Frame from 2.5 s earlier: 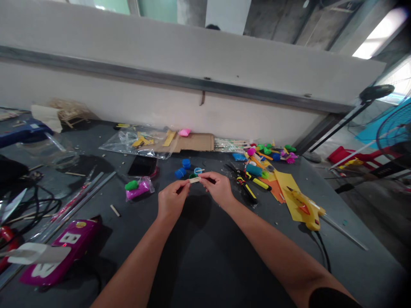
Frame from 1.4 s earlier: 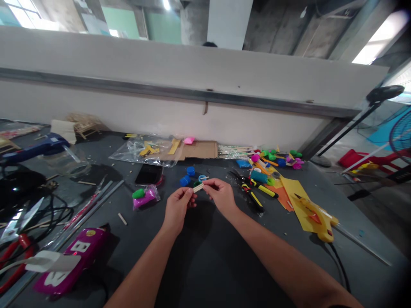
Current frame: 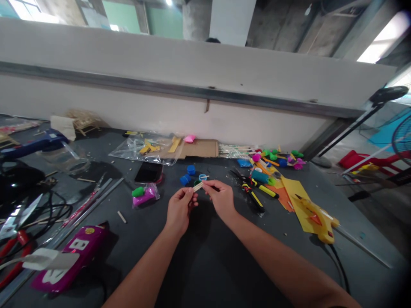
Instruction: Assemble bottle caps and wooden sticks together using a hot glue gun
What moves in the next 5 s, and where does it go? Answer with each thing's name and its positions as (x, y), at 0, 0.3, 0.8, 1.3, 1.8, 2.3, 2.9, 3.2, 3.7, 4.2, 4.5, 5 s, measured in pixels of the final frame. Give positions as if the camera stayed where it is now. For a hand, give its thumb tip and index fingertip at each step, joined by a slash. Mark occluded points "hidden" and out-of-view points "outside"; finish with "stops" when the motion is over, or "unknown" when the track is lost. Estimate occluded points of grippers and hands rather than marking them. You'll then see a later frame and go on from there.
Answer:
left hand: (195, 189)/(194, 193) (192, 187)/(194, 192) (192, 187)/(193, 193) (193, 187)/(194, 190) (193, 189)/(194, 193) (196, 191)/(196, 184) (194, 191)/(196, 188) (195, 189)/(195, 186) (194, 188)/(194, 190) (195, 187)/(196, 190) (197, 188)/(195, 190) (195, 184)/(195, 186)

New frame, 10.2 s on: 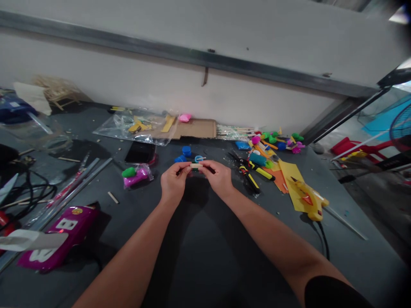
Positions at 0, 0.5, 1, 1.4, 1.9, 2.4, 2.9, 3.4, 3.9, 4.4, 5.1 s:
short wooden stick assembly: (195, 165) (196, 169) (191, 163) (197, 167) (197, 169) (183, 161) stops
yellow hot glue gun: (309, 194) (309, 194) (307, 193) (306, 193) (291, 170) (212, 163) (211, 165) (211, 167) stops
left hand: (189, 167)/(191, 164) (194, 173)/(197, 167) (188, 167)/(187, 164) (195, 171)/(193, 170) (192, 173)/(194, 170) (180, 167)/(182, 163) stops
right hand: (200, 168)/(198, 164) (201, 169)/(196, 165) (280, 162)/(280, 158) (311, 205)/(315, 214) (292, 181)/(284, 183) (210, 178)/(208, 173) (208, 178)/(209, 175) (208, 179)/(208, 177) (208, 179)/(207, 177) (209, 178)/(205, 174) (207, 180)/(203, 174)

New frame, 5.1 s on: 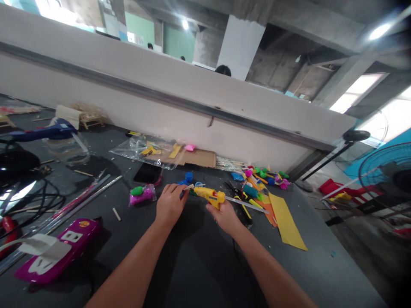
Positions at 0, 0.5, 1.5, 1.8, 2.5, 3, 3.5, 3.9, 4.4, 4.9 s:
yellow hot glue gun: (211, 195) (212, 194) (212, 193) (209, 196) (212, 193) (209, 196) (215, 190) (228, 183) (329, 214) (297, 222)
right hand: (208, 205)/(204, 199) (210, 203)/(206, 198) (209, 203)/(207, 198) (206, 206)/(203, 200) (210, 202)/(207, 198) (207, 205)/(203, 200) (212, 200)/(210, 198) (231, 189)/(221, 188) (321, 218)/(315, 213) (297, 227)/(301, 235)

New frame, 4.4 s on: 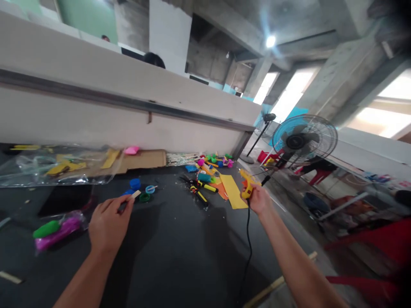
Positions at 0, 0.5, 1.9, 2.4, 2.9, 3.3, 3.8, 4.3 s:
short wooden stick assembly: (136, 194) (136, 197) (143, 201) (143, 198) (141, 200) (142, 199) (139, 202) (138, 203)
yellow hot glue gun: (248, 181) (235, 193) (230, 192) stops
left hand: (131, 200)/(129, 197) (132, 202)/(131, 199) (139, 205)/(140, 201) (131, 200)/(135, 201) (137, 201)/(138, 207) (133, 200)/(137, 206) (132, 201)/(134, 210) (131, 201)/(133, 210)
right hand: (249, 184)/(245, 182) (239, 196)/(242, 201) (145, 203)/(143, 197) (148, 199)/(147, 197) (146, 202)/(144, 198) (146, 201)/(144, 198) (143, 205)/(141, 198) (143, 203)/(140, 202)

